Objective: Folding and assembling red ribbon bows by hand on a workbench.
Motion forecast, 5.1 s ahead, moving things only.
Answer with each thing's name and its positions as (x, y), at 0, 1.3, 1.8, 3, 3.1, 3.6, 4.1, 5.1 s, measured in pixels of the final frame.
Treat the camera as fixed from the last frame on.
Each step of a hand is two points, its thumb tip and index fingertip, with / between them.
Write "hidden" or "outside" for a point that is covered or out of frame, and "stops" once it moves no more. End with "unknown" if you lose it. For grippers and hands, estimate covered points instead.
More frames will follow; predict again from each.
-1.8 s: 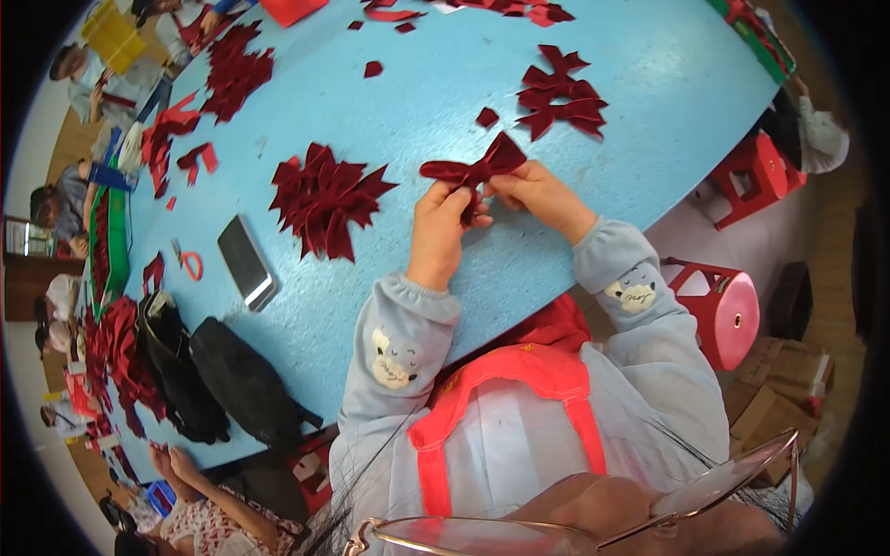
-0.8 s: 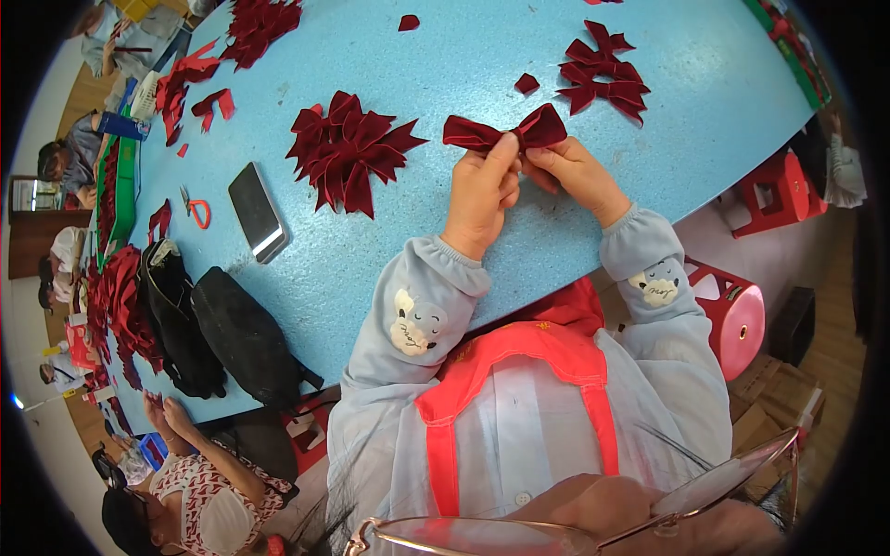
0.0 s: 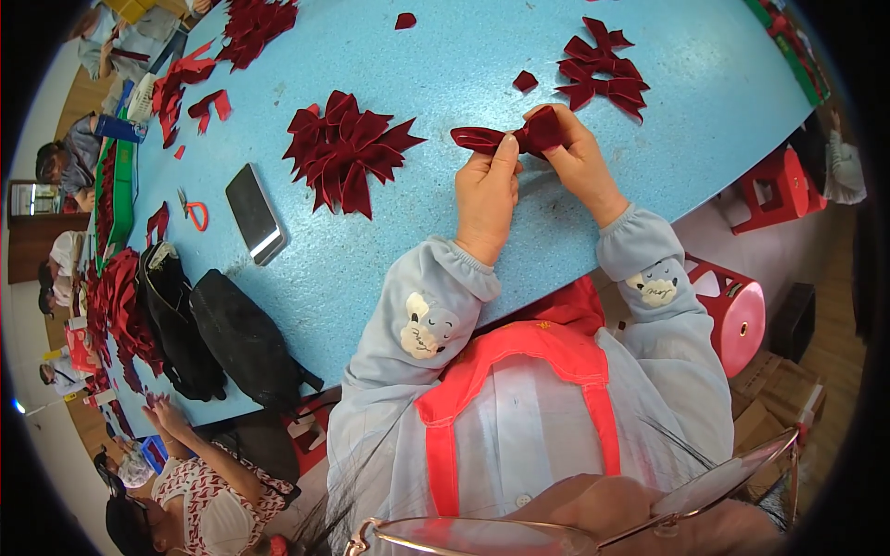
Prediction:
dark red velvet ribbon bow: (516, 140) (525, 147) (530, 152) (514, 143) (515, 142) (523, 141) (517, 147) (517, 146)
left hand: (510, 139)/(522, 159) (502, 141)/(526, 138) (509, 144)/(536, 142) (490, 140)/(515, 132) (491, 141)/(516, 132) (504, 141)/(522, 138) (531, 148)/(531, 145) (515, 141)/(520, 156)
right hand: (541, 134)/(532, 117) (549, 132)/(541, 122) (557, 126)/(549, 112) (546, 126)/(541, 123) (555, 126)/(546, 119) (547, 124)/(540, 115) (545, 129)/(540, 124) (537, 128)/(533, 118)

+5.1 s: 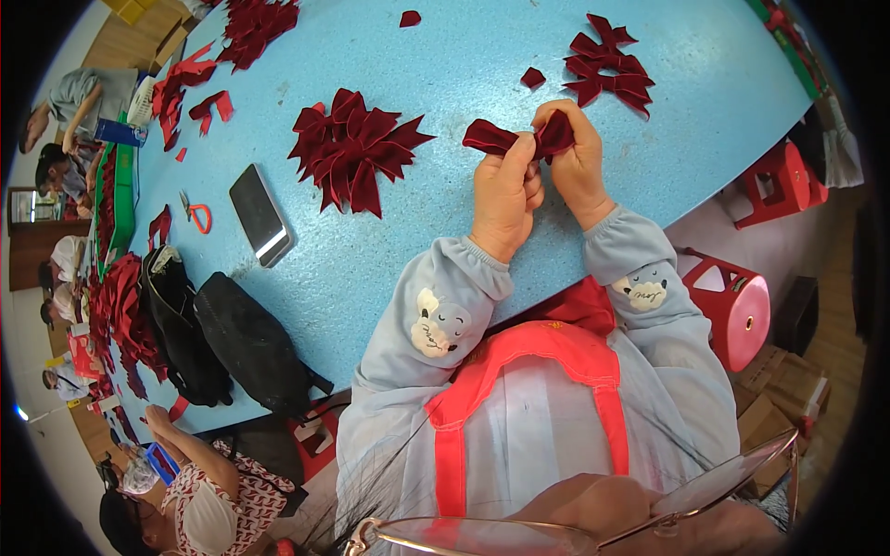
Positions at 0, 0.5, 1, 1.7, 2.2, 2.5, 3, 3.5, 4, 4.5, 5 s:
dark red velvet ribbon bow: (528, 142) (527, 140) (538, 149) (543, 145) (528, 137) (533, 134) (544, 144) (569, 179) (590, 250) (599, 310) (610, 358)
left hand: (526, 136)/(532, 152) (523, 137)/(535, 143) (517, 134)/(545, 143) (539, 155)/(546, 139) (516, 145)/(522, 127) (507, 142)/(526, 125) (523, 150)/(532, 138) (544, 200)/(541, 186) (551, 282)/(566, 278) (563, 333)/(571, 342) (595, 364)/(603, 341)
right hand: (547, 124)/(543, 113) (547, 127)/(539, 104) (557, 129)/(550, 94) (562, 115)/(553, 98) (552, 125)/(547, 117) (560, 120)/(549, 111) (562, 122)/(552, 117) (591, 166)/(590, 163) (617, 246)/(637, 244) (626, 316)/(641, 311) (632, 359)/(653, 356)

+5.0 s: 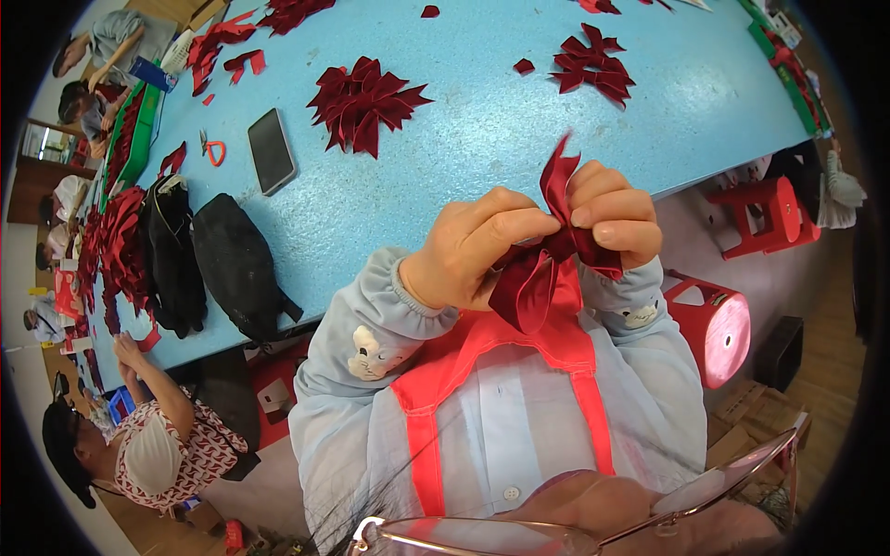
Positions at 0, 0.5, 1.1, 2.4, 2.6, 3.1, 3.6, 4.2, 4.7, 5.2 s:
dark red velvet ribbon bow: (560, 245) (559, 253) (548, 218) (472, 184) (470, 185) (469, 190) (468, 192) (452, 191) (465, 199) (477, 204)
left hand: (549, 263)/(552, 223) (517, 260)/(550, 237) (513, 242)/(526, 229) (467, 195)/(462, 183) (464, 196)/(459, 185) (465, 205)/(465, 194) (461, 209)/(455, 196) (439, 193)/(455, 186) (446, 195)/(472, 194) (455, 200)/(483, 201)
right hand: (583, 248)/(600, 235) (563, 245)/(591, 237) (556, 212)/(587, 201) (492, 186)/(487, 173) (490, 182)/(486, 174) (489, 188)/(487, 182) (489, 187)/(489, 184) (501, 193)/(480, 164) (506, 189)/(489, 170) (494, 193)/(484, 182)

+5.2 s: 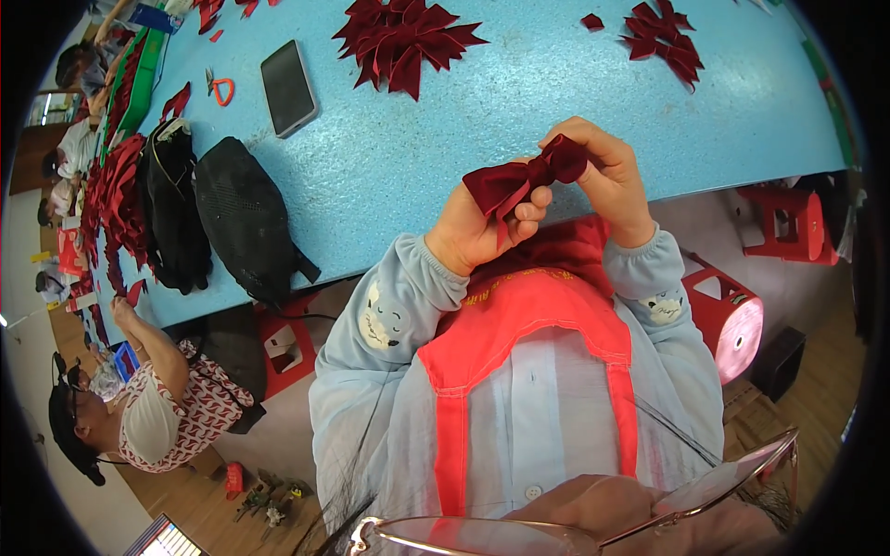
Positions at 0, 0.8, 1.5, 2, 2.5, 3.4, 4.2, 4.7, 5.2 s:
dark red velvet ribbon bow: (538, 171) (544, 165) (540, 172) (548, 171) (545, 173) (531, 109) (540, 98) (528, 88) (549, 97)
left hand: (512, 162)/(544, 167) (535, 147)/(535, 145) (540, 161)/(538, 146) (544, 162)/(543, 140) (536, 163)/(537, 150) (495, 113)/(509, 105) (514, 112)/(508, 80) (530, 89)/(527, 81) (542, 101)/(534, 90)
right hand: (562, 163)/(550, 147) (551, 135)/(549, 132) (549, 144)/(552, 137) (556, 132)/(554, 127) (557, 133)/(556, 126) (571, 101)/(563, 94) (568, 98)/(559, 89) (563, 95)/(555, 92) (582, 96)/(580, 74)

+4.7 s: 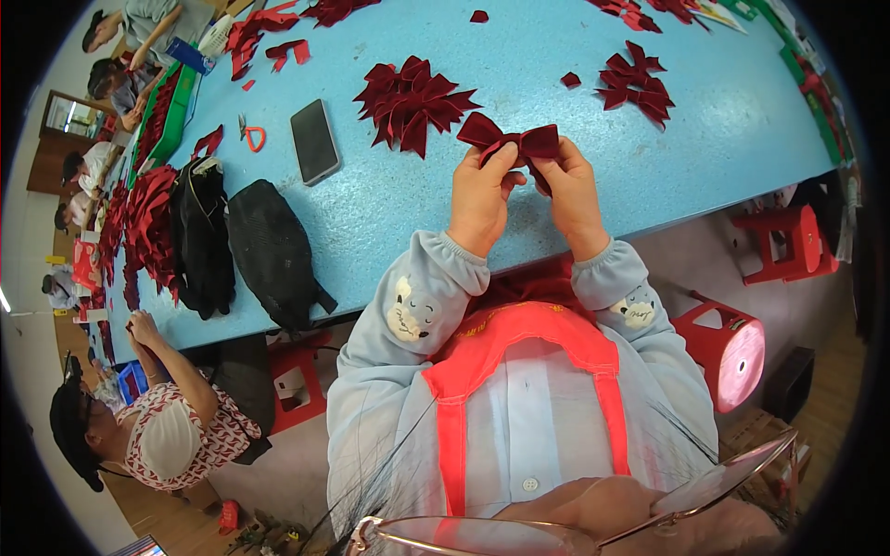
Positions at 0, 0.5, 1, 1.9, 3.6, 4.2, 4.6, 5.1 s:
dark red velvet ribbon bow: (513, 145) (530, 151) (535, 159) (527, 149) (545, 183) (518, 177) (520, 183) (513, 181)
left hand: (514, 146)/(513, 139) (524, 155)/(519, 146) (528, 162)/(522, 151) (516, 156)/(513, 152) (531, 199)/(548, 181) (498, 184)/(499, 158) (504, 189)/(504, 176) (496, 183)/(497, 173)
right hand: (543, 149)/(537, 146) (557, 148)/(555, 129) (551, 154)/(544, 150) (536, 153)/(527, 142) (567, 209)/(556, 189) (581, 180)/(576, 160) (550, 162)/(540, 152) (535, 182)/(524, 165)

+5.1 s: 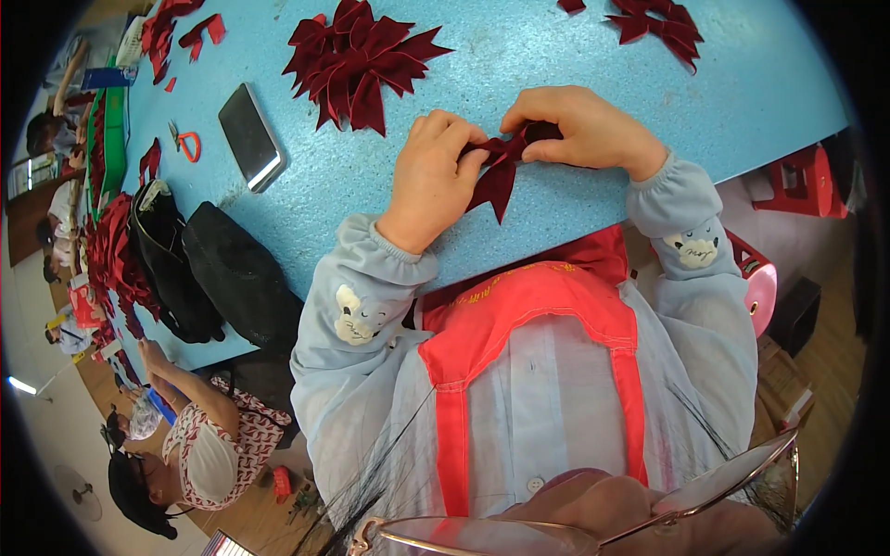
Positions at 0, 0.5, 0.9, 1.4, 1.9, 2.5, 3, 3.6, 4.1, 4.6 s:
dark red velvet ribbon bow: (506, 150) (497, 142) (498, 150) (496, 144) (488, 104) (492, 87) (495, 94) (500, 94) (479, 94) (473, 93)
left hand: (484, 154)/(484, 141) (482, 155)/(472, 143) (484, 160)/(480, 142) (476, 154)/(486, 148) (470, 114)/(470, 113) (479, 109)/(477, 113) (484, 116)/(479, 120) (487, 124)/(480, 123) (448, 86)/(449, 83) (438, 86)/(435, 83)
right hand: (535, 148)/(518, 126) (533, 149)/(519, 124) (533, 152)/(519, 137) (526, 148)/(502, 117) (493, 108)/(474, 62) (482, 91)/(469, 83) (492, 80)/(477, 81) (496, 81)/(480, 81) (475, 107)/(466, 95) (490, 73)/(475, 72)

